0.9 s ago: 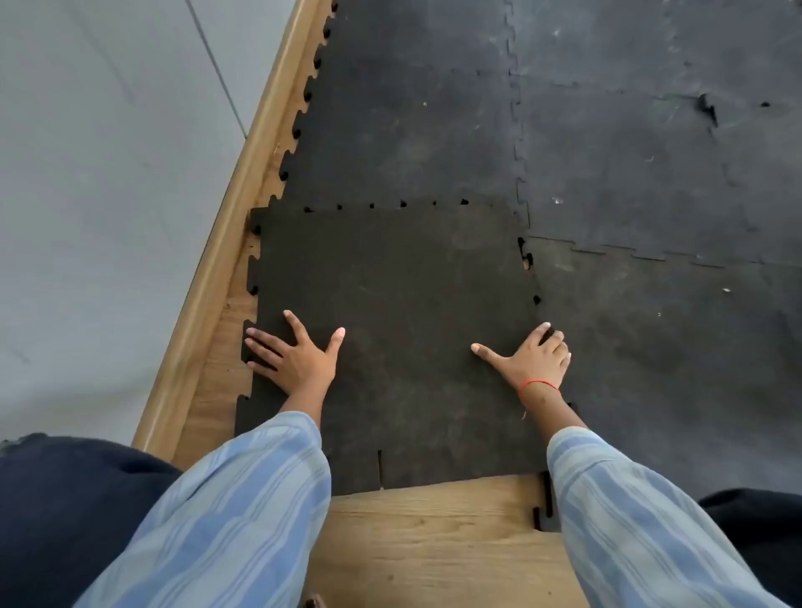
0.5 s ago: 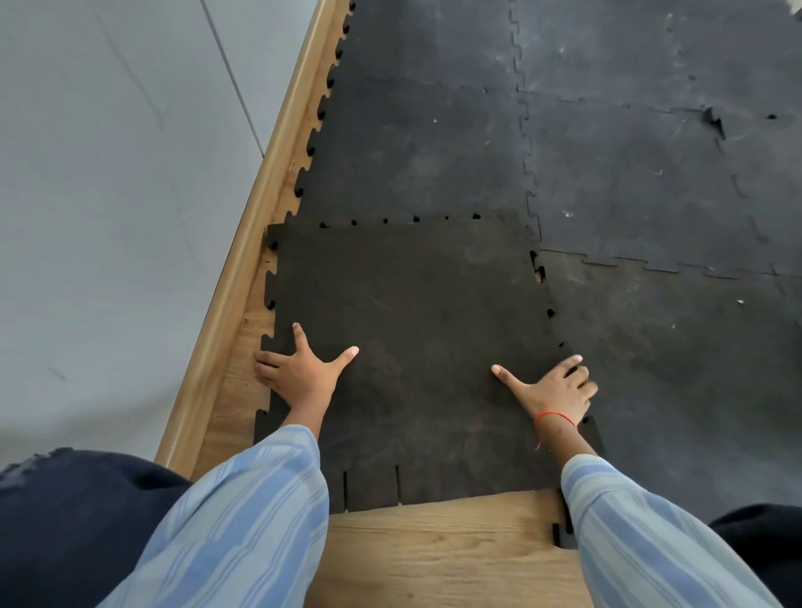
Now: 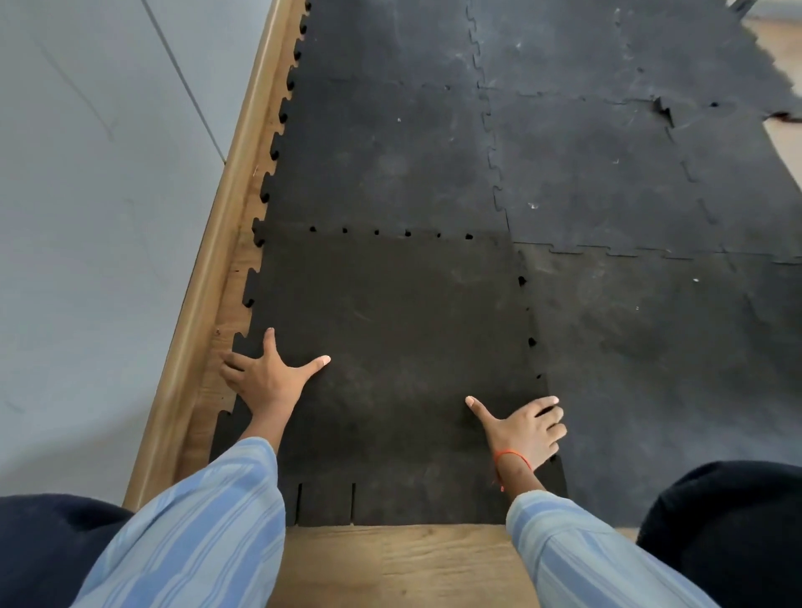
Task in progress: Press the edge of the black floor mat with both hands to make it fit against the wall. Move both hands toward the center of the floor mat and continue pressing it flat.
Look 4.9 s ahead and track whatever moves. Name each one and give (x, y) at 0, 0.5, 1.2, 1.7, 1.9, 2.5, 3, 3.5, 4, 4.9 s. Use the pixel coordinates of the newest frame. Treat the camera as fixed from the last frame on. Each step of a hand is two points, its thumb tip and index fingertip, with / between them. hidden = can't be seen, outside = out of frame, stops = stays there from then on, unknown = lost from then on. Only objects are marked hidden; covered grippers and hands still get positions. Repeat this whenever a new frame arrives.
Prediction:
black interlocking floor mat tile: (390, 366) (390, 369) (381, 369) (381, 368) (380, 365) (383, 371) (382, 372) (376, 370) (368, 369) (368, 366)
left hand: (328, 356)/(267, 330) (324, 357)/(266, 330) (314, 365)/(254, 339) (338, 367)/(271, 337) (337, 359)/(270, 332) (321, 347)/(245, 325) (320, 353)/(246, 329) (381, 351)/(315, 325) (410, 353)/(345, 323) (416, 352)/(353, 322)
right hand: (469, 396)/(558, 400) (469, 400)/(556, 406) (461, 401)/(546, 400) (468, 398)/(546, 398) (471, 396)/(546, 389) (468, 397)/(543, 389) (470, 402)/(544, 393) (459, 387)/(533, 383) (471, 414)/(547, 402) (499, 370)/(551, 361)

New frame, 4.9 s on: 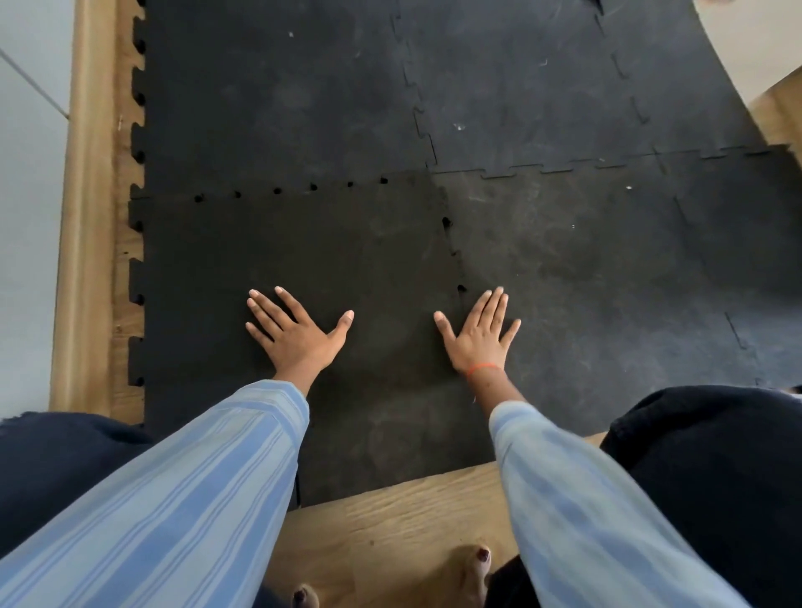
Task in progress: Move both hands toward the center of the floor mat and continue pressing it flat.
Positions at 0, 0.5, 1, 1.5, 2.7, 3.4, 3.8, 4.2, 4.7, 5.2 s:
black interlocking floor mat tile: (301, 336) (301, 336) (303, 335) (300, 338) (312, 337) (315, 334) (319, 333) (317, 336) stops
left hand: (350, 312)/(276, 291) (351, 311)/(274, 292) (352, 306)/(273, 292) (352, 305)/(274, 291) (356, 266)/(312, 210) (353, 263)/(311, 195) (302, 257)/(244, 206) (254, 254)/(178, 207) (274, 254)/(207, 205) (361, 284)/(315, 227)
right hand: (440, 315)/(492, 295) (430, 336)/(477, 315) (459, 372)/(505, 353) (420, 315)/(451, 286) (397, 221)/(412, 188) (364, 226)/(350, 190) (361, 228)/(327, 193) (337, 249)/(373, 199) (354, 245)/(397, 191) (397, 244)/(441, 209)

